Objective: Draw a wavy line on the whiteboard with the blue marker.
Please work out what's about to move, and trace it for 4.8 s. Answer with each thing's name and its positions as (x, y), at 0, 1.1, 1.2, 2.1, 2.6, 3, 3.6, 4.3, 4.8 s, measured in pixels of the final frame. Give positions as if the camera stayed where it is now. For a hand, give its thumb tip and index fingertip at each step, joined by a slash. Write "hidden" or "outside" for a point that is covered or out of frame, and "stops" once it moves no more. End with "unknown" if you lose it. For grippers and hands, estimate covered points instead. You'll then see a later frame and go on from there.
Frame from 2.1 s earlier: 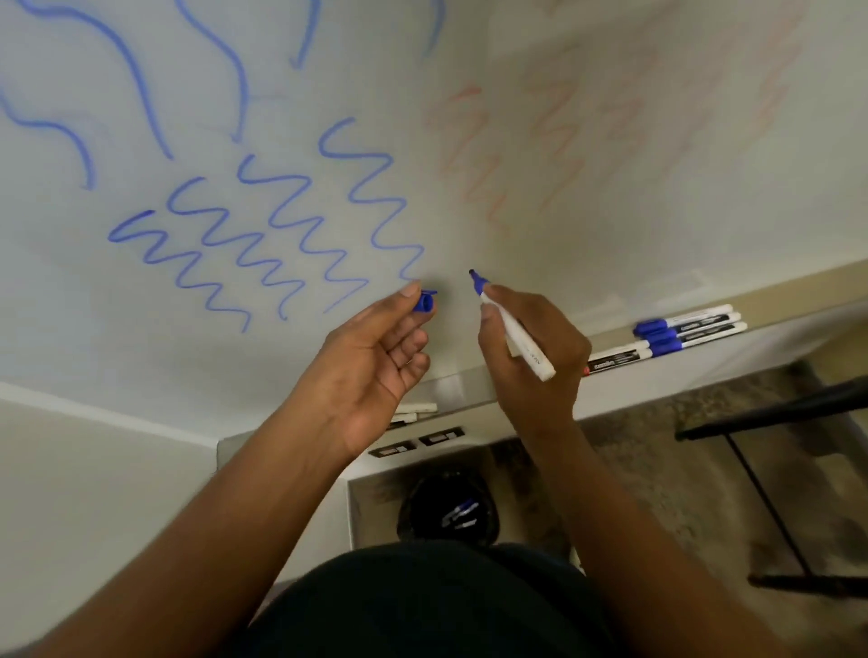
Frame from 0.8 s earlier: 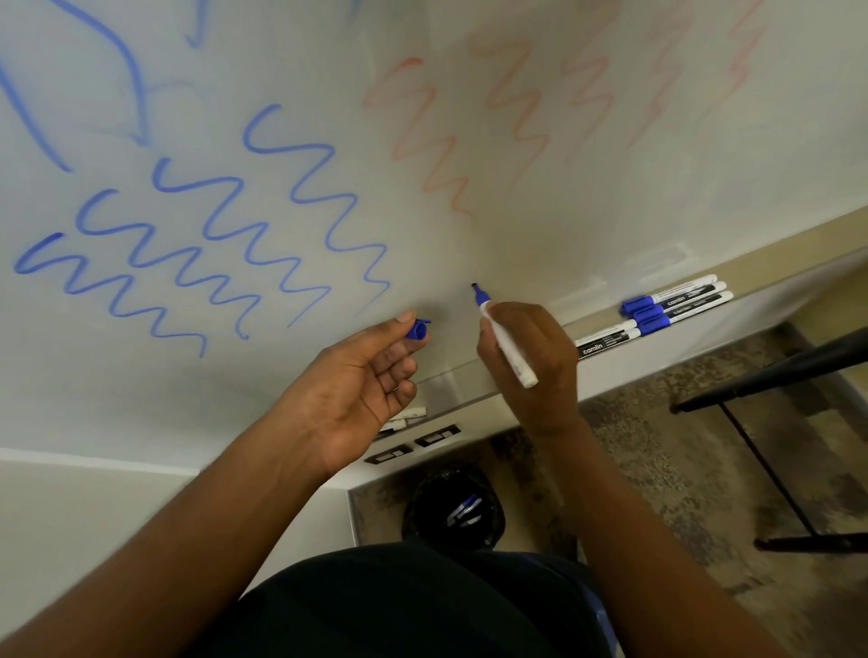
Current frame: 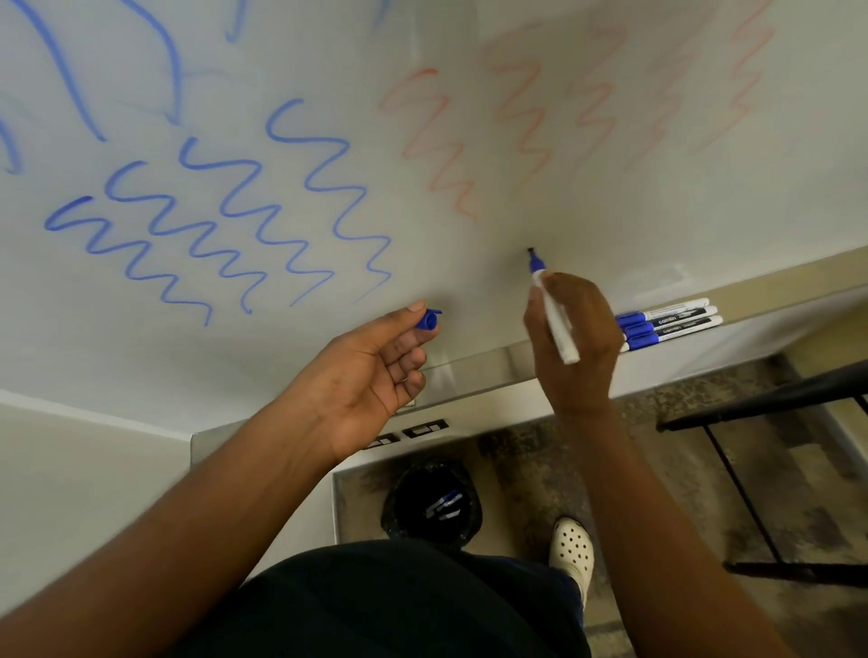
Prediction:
blue whiteboard marker: (552, 308) (688, 259) (690, 264) (747, 234) (762, 252) (750, 213) (701, 264) (724, 279) (636, 319)
blue marker cap: (427, 319) (562, 290) (572, 294) (602, 291) (609, 290) (608, 294) (601, 292) (576, 304) (499, 341)
left hand: (430, 309)/(434, 319) (565, 281)/(564, 294) (576, 282)/(574, 296) (606, 279)/(604, 294) (614, 278)/(610, 294) (611, 283)/(613, 295) (609, 278)/(602, 293) (582, 291)/(577, 307) (498, 328)/(495, 333)
right hand: (544, 287)/(550, 277) (670, 239)/(675, 226) (678, 243)/(677, 235) (734, 211)/(731, 202) (763, 229)/(750, 234) (737, 193)/(738, 185) (688, 245)/(687, 239) (725, 256)/(710, 267) (602, 316)/(601, 302)

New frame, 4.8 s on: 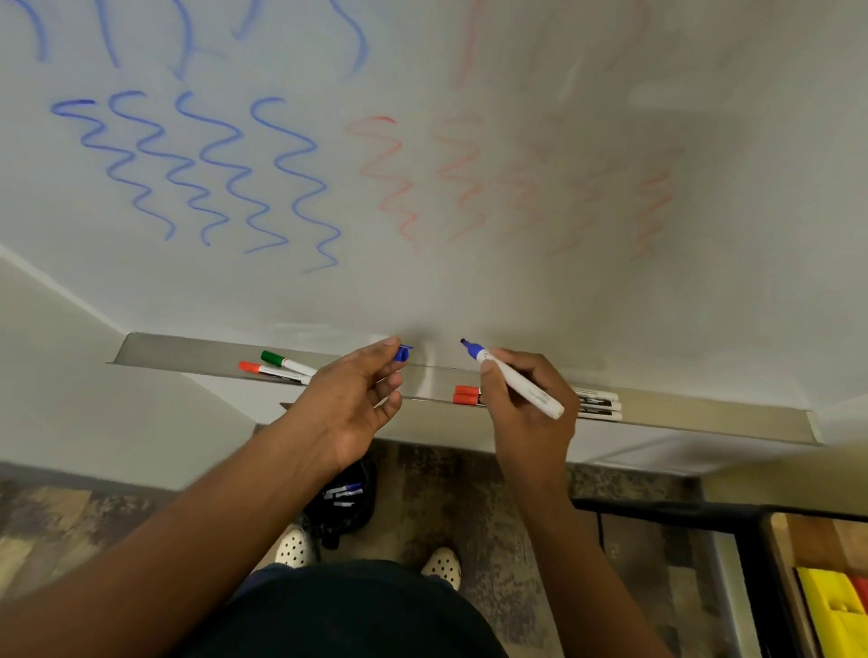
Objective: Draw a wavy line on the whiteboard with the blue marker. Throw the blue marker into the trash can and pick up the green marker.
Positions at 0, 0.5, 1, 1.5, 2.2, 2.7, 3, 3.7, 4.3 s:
blue whiteboard marker: (511, 379) (343, 372) (241, 392) (219, 448) hidden hidden hidden hidden hidden
blue marker cap: (401, 353) (303, 349) (199, 375) (186, 444) hidden hidden hidden hidden hidden
green whiteboard marker: (292, 365) (292, 365) (292, 365) (292, 365) (292, 365) (292, 365) (301, 362) (207, 433) (265, 512)
green marker cap: (271, 358) (271, 358) (271, 358) (271, 358) (271, 358) (271, 358) (282, 355) (203, 409) (226, 357)
left hand: (401, 341)/(403, 345) (296, 338)/(320, 341) (193, 376)/(221, 373) (175, 441)/(185, 439) (105, 501)/(120, 492) (149, 440)/(165, 434) (123, 450)/(140, 445) (200, 409)/(226, 419) (224, 359)/(242, 363)
right hand: (488, 365)/(490, 353) (322, 359)/(316, 350) (218, 378)/(211, 382) (230, 449)/(233, 446) (306, 459)/(317, 465) (307, 376)/(307, 361) (319, 376)/(320, 364) (199, 443)/(199, 454) (270, 506)/(257, 466)

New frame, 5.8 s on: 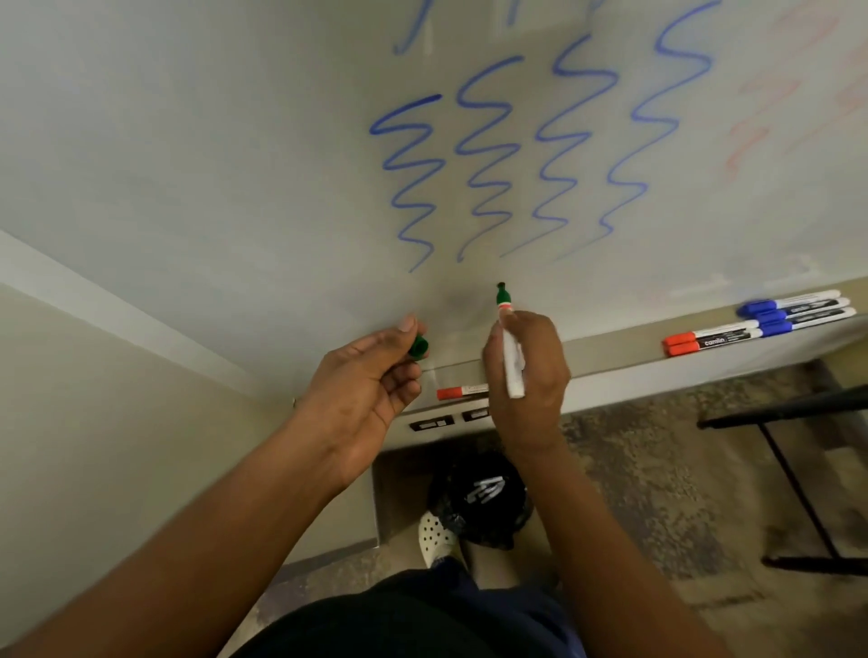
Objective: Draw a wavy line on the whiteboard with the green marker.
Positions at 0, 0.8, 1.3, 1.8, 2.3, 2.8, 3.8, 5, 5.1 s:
green whiteboard marker: (510, 342) (507, 353) (581, 342) (589, 326) (674, 307) (685, 305) outside (813, 289) (771, 306)
green marker cap: (418, 347) (441, 345) (467, 349) (490, 346) (531, 324) (597, 300) (637, 308) (669, 345) (671, 350)
left hand: (414, 325)/(430, 329) (443, 320)/(455, 325) (475, 328)/(482, 331) (506, 323)/(505, 328) (563, 297)/(550, 306) (645, 269)/(625, 280) (703, 278)/(675, 286) (757, 321)/(712, 326) (751, 323)/(714, 330)
right hand: (505, 328)/(505, 320) (499, 343)/(499, 328) (570, 332)/(568, 321) (579, 314)/(578, 298) (662, 297)/(659, 286) (669, 302)/(667, 279) outside (795, 283)/(791, 271) (758, 299)/(749, 287)

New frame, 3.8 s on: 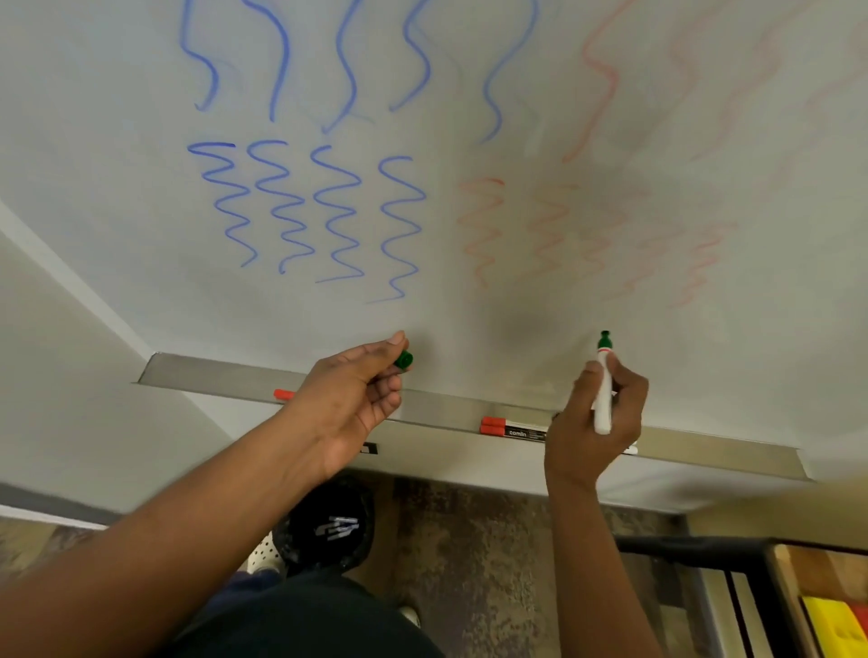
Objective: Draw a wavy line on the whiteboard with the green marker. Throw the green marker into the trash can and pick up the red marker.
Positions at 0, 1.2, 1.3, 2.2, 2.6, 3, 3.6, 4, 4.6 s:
green whiteboard marker: (604, 384) (561, 403) (527, 405) (495, 449) (456, 419) (449, 413) (419, 425) (353, 469) (294, 515)
green marker cap: (403, 360) (422, 400) (427, 406) (448, 399) (411, 373) (419, 376) (396, 385) (314, 475) hidden
left hand: (405, 338)/(412, 346) (426, 381)/(429, 386) (432, 385)/(434, 391) (454, 388)/(458, 385) (423, 374)/(426, 368) (420, 358)/(435, 364) (399, 377)/(414, 372) (314, 465)/(330, 470) (175, 517)/(185, 500)
right hand: (597, 364)/(597, 357) (555, 395)/(557, 386) (523, 397)/(522, 386) (483, 431)/(490, 413) (458, 430)/(460, 405) (445, 416)/(449, 391) (425, 419)/(392, 432) (362, 468)/(365, 463) (292, 517)/(301, 504)

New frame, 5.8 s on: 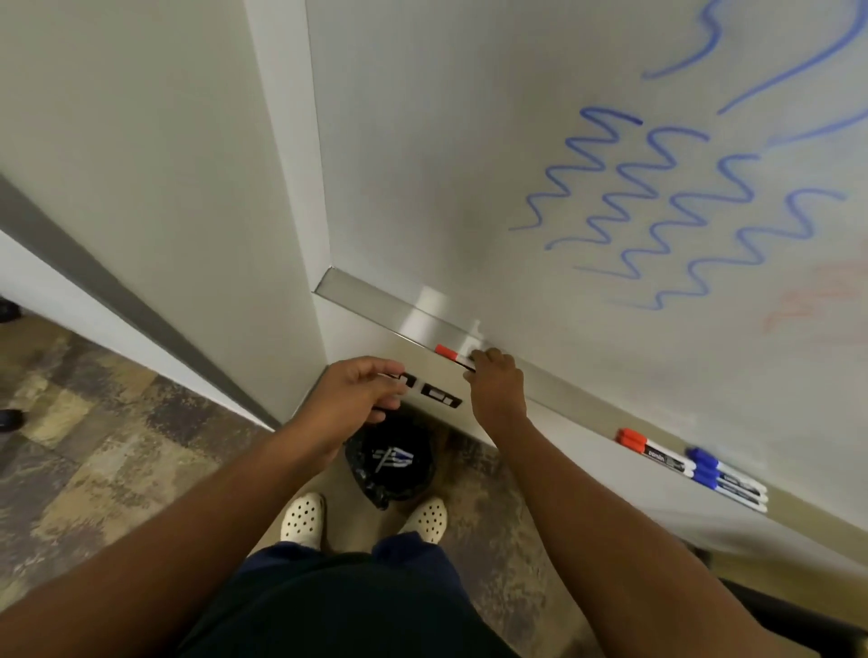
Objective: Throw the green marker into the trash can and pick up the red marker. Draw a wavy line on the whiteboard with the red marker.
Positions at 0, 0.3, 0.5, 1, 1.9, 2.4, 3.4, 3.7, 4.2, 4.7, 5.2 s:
red whiteboard marker: (464, 361) (470, 351) (444, 339) (417, 339) outside outside outside outside outside outside outside
red marker cap: (445, 351) (454, 336) (431, 313) (376, 143) outside hidden outside outside outside outside outside
left hand: (398, 383)/(404, 368) (411, 366)/(411, 352) (422, 310)/(430, 316) (386, 145)/(409, 164) outside unknown
right hand: (472, 369)/(475, 354) (477, 364)/(475, 362) (440, 349)/(438, 349) (418, 329)/(392, 359) outside outside outside outside outside outside outside

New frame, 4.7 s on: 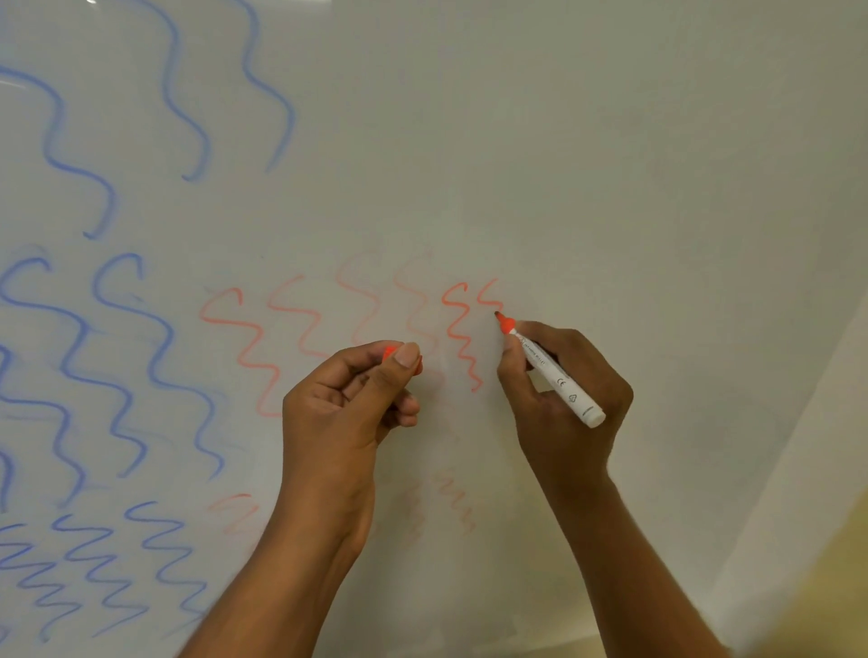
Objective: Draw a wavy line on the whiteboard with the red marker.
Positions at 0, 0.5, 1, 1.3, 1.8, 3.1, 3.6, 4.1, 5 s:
red whiteboard marker: (549, 369) (562, 420) (606, 370) (583, 343) (597, 393) (532, 491) (544, 519) (564, 466) (613, 476)
red marker cap: (401, 358) (408, 358) (408, 360) (405, 367) (417, 373) (414, 426) (428, 431) (430, 429) (440, 422)
left hand: (409, 354)/(410, 350) (415, 353)/(415, 351) (414, 356)/(415, 353) (413, 363)/(414, 361) (425, 372)/(425, 366) (421, 424)/(420, 419) (436, 429)/(437, 423) (438, 429)/(438, 423) (446, 420)/(446, 417)
right hand: (523, 337)/(525, 332) (535, 389)/(539, 387) (572, 335)/(572, 330) (556, 310)/(554, 307) (565, 363)/(567, 362) (506, 463)/(512, 454) (521, 492)/(520, 487) (539, 441)/(545, 429) (579, 446)/(581, 439)

